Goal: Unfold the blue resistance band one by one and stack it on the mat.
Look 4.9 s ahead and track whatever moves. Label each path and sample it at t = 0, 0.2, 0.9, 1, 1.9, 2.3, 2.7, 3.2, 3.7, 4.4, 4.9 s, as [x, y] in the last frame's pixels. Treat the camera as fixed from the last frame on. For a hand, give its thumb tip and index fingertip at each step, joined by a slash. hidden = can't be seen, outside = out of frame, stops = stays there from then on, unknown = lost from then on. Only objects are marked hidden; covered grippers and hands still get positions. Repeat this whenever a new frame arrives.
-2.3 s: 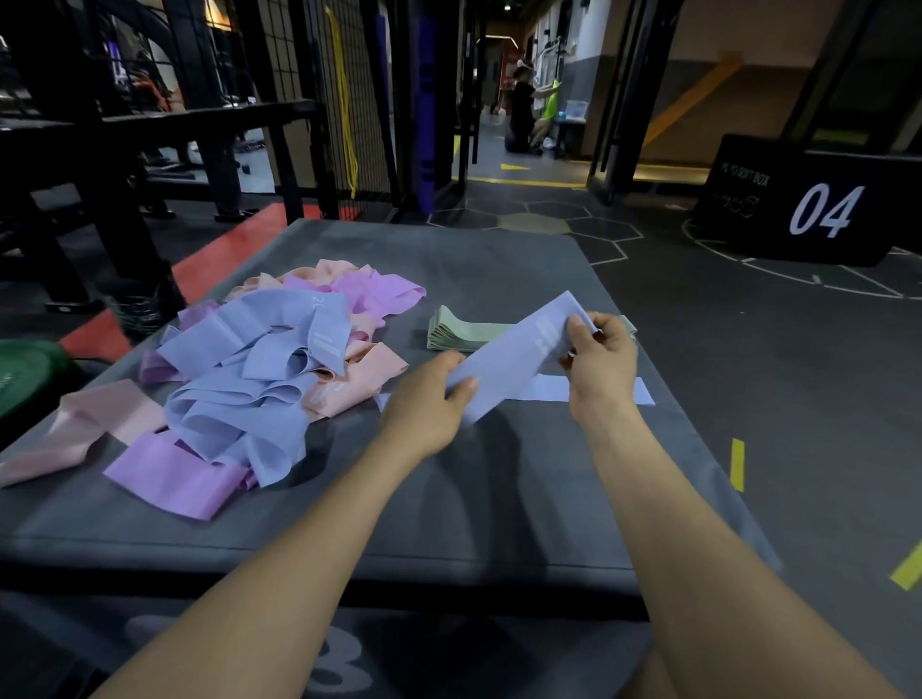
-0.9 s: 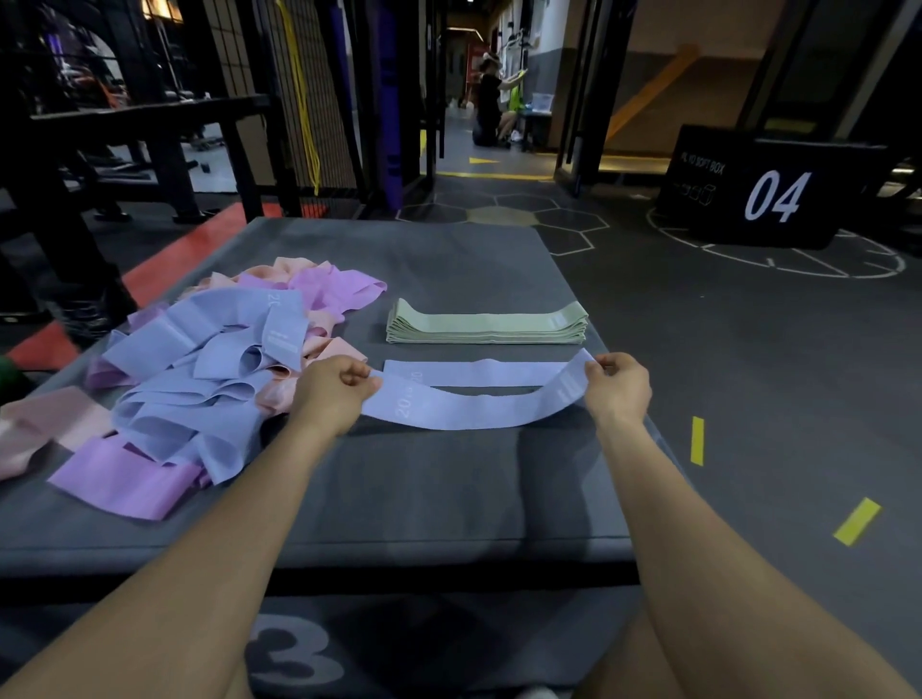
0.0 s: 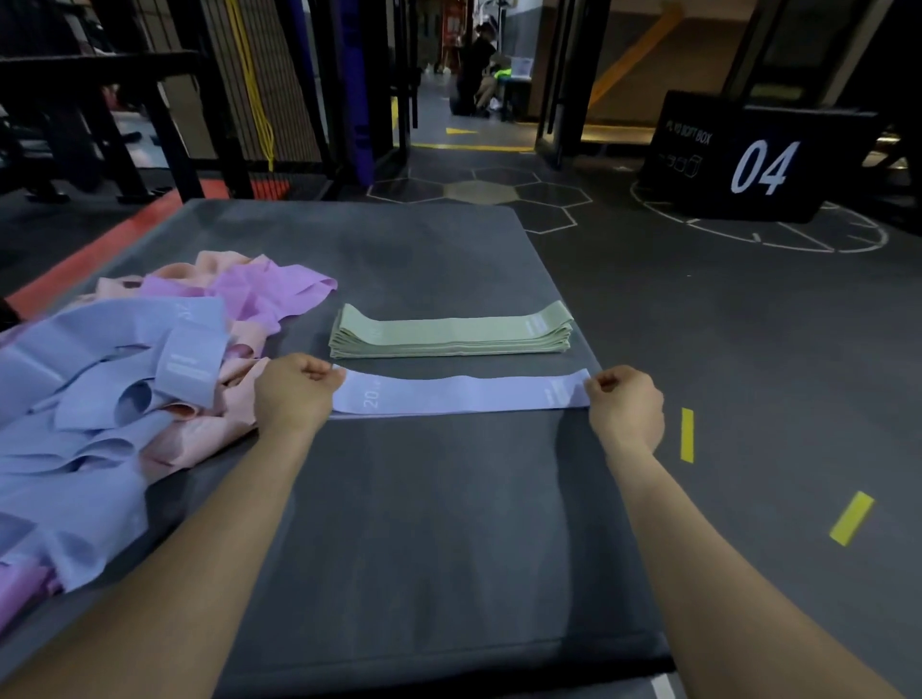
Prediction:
blue resistance band: [464, 393] [463, 395] [457, 394] [455, 394] [405, 439] stops
blue resistance band: [72, 512] [72, 512] [72, 512] [72, 512] [72, 512] [117, 496] [92, 458] [137, 370] [245, 347] [265, 379] [306, 371]
left hand: [339, 367]/[327, 369] [333, 367]/[328, 375] [310, 386]/[319, 378] [310, 386]/[319, 379] [142, 429]/[146, 399] [95, 567]/[110, 467] [10, 440]/[24, 441] [62, 363]/[84, 349] [170, 347]/[163, 361] [185, 314]/[183, 346] [201, 327]/[205, 353]
right hand: [598, 377]/[596, 383] [605, 379]/[595, 391] [605, 386]/[592, 383] [606, 385]/[594, 385] [295, 397]/[307, 376] [188, 436]/[198, 418] [123, 447]/[121, 432] [119, 418]/[122, 418] [320, 299]/[308, 310] [338, 314]/[342, 282] [354, 329]/[369, 385]

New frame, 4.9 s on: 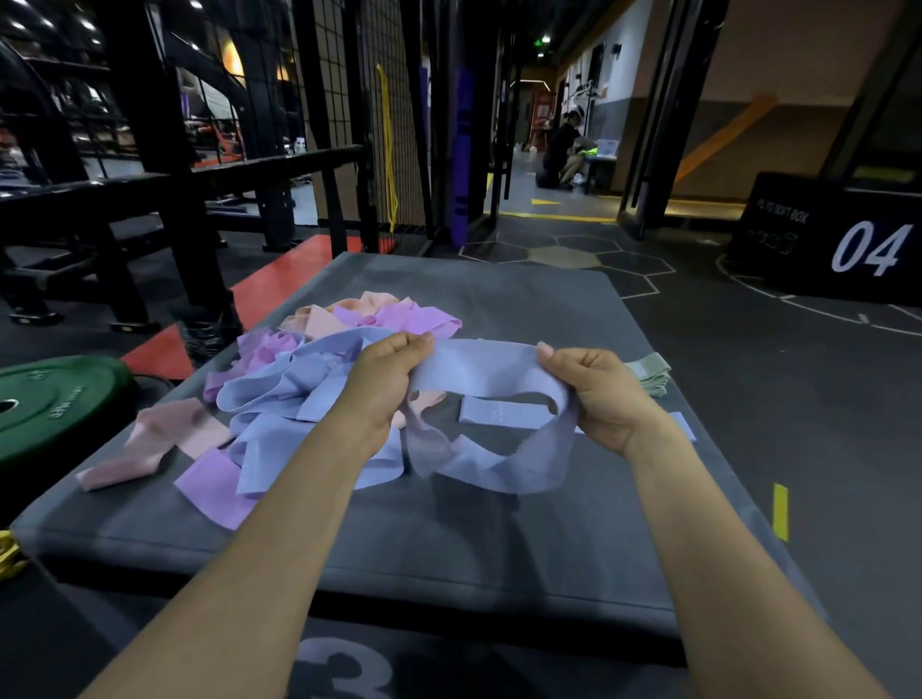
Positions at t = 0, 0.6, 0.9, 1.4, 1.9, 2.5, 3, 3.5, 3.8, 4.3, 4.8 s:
blue resistance band: [487, 375] [487, 401] [464, 448] [469, 446] [502, 438] [584, 384] [587, 426] [581, 417] [582, 402] [579, 411] [576, 412]
left hand: [431, 337]/[439, 352] [427, 350]/[430, 337] [439, 360]/[443, 337] [458, 360]/[458, 356] [501, 376]/[507, 371] [552, 370]/[555, 380] [517, 449]/[494, 437] [464, 384]/[459, 379] [475, 365]/[458, 361] [478, 387]/[465, 383] [494, 427]/[481, 387]
right hand: [531, 347]/[540, 385] [535, 367]/[560, 391] [494, 363]/[488, 366] [476, 361]/[474, 370] [510, 342]/[512, 344] [668, 350]/[672, 351] [702, 384]/[708, 387] [695, 411]/[700, 412] [690, 399]/[693, 403] [691, 415]/[686, 418] [692, 423]/[686, 415]

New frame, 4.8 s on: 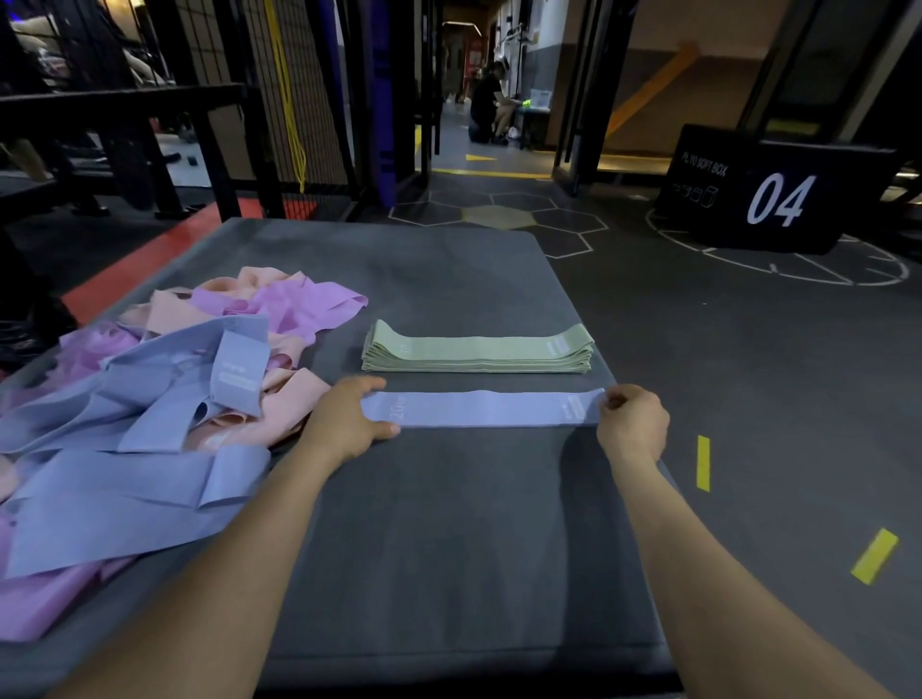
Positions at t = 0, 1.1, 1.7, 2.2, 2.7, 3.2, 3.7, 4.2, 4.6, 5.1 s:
blue resistance band: [483, 408] [375, 502] stops
blue resistance band: [130, 502] [130, 502] [163, 503] [186, 466] [252, 474] [242, 470] [236, 485] [341, 393] [356, 390] [390, 424]
left hand: [396, 426]/[381, 378] [230, 453]/[231, 411] [170, 503]/[173, 453] [210, 437]/[203, 408] [227, 388]/[230, 397] [233, 377]/[248, 386] [298, 392]/[283, 372] [241, 429]/[250, 410] [240, 403]/[230, 401] [275, 395]/[281, 409]
right hand: [616, 401]/[610, 392] [340, 421]/[353, 397] [235, 494]/[253, 443] [247, 402]/[242, 403] [308, 381]/[295, 375] [328, 389]/[314, 395] [316, 373]/[296, 387] [464, 317]/[459, 317] [497, 340]/[499, 334] [514, 349]/[515, 344]

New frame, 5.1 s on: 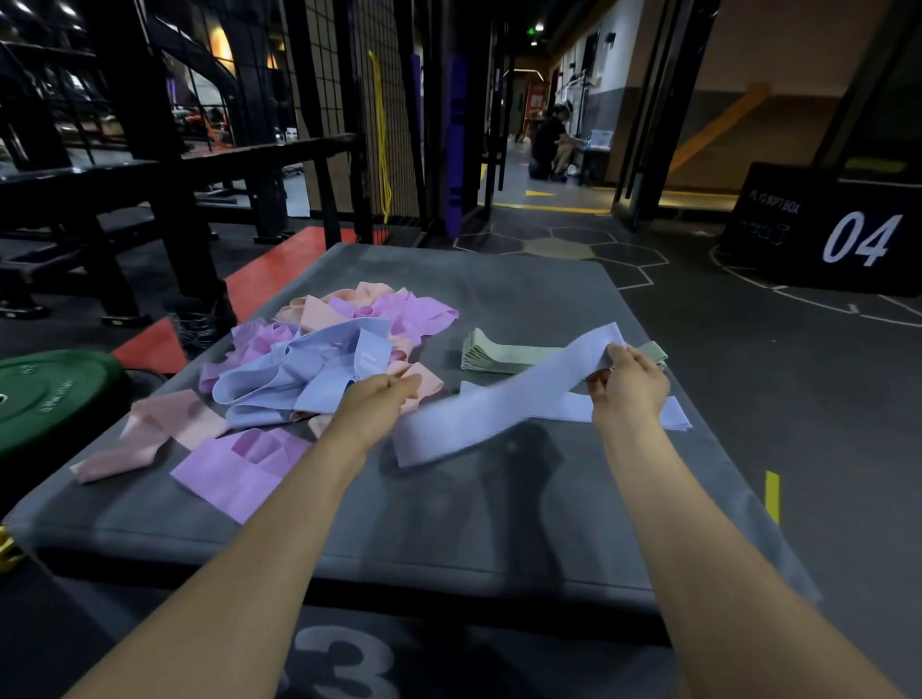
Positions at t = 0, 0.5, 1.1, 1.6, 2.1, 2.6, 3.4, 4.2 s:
blue resistance band: [511, 399] [499, 404] [531, 400] [600, 382] [624, 393] [590, 423] [572, 417] [586, 398]
left hand: [420, 373]/[419, 387] [499, 395]/[489, 365] [523, 374]/[526, 365] [569, 416]/[547, 395] [542, 394]/[537, 395] [491, 406]/[493, 399] [454, 391]/[448, 388] [479, 369]/[469, 379]
right hand: [605, 352]/[609, 346] [494, 371]/[511, 353] [547, 359]/[541, 356] [638, 338]/[635, 339] [697, 380]/[701, 378] [678, 424]/[677, 413] [690, 423]/[689, 419] [695, 402]/[690, 403]

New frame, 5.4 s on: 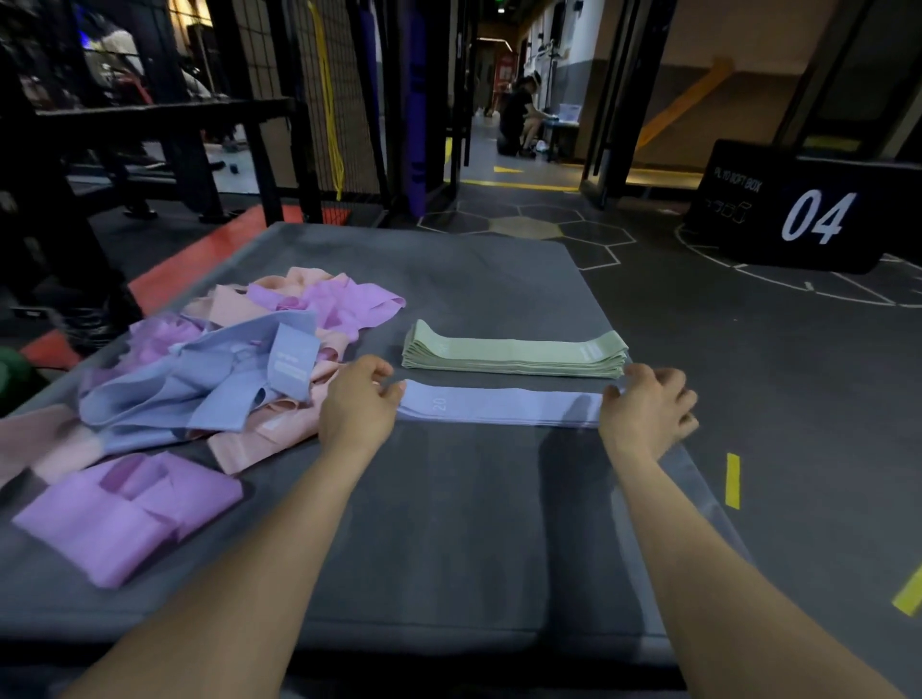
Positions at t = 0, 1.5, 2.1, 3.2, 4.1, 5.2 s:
blue resistance band: [497, 405] [555, 480] [555, 480] [555, 480] [555, 480] hidden
blue resistance band: [245, 357] [340, 335] [433, 388] [479, 473] [495, 475] [521, 399]
left hand: [398, 381]/[388, 372] [324, 335]/[311, 331] [393, 368]/[407, 364] [453, 451]/[458, 426] [379, 464]/[337, 451] [408, 370]/[398, 365]
right hand: [619, 387]/[633, 368] [344, 351]/[334, 348] [478, 370]/[470, 361] [597, 469]/[590, 435] [632, 469]/[642, 477] [661, 403]/[645, 402]

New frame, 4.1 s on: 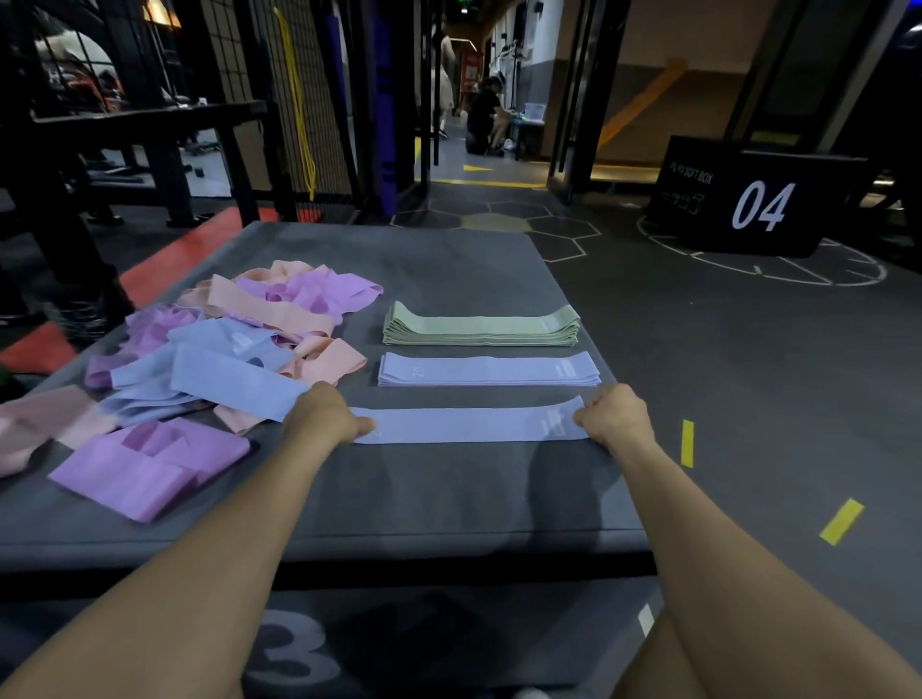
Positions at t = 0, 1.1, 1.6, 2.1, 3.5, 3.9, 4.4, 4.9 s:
blue resistance band: [468, 424] [489, 364] [487, 369] [496, 369] stops
blue resistance band: [238, 383] [238, 383] [238, 383] [238, 383] [238, 383] [238, 383] [254, 389] [253, 364]
left hand: [368, 423]/[331, 414] [389, 343]/[380, 340] [390, 360]/[382, 352] [440, 375]/[434, 328] [246, 399]/[250, 369] [230, 408]/[236, 374] [253, 409]/[255, 371] [274, 396]/[256, 353]
right hand: [583, 414]/[590, 419] [608, 363]/[595, 363] [607, 370]/[596, 368] [560, 393]/[552, 354] [330, 384]/[336, 364] [292, 392]/[300, 378] [302, 385]/[301, 380] [275, 356]/[277, 357]

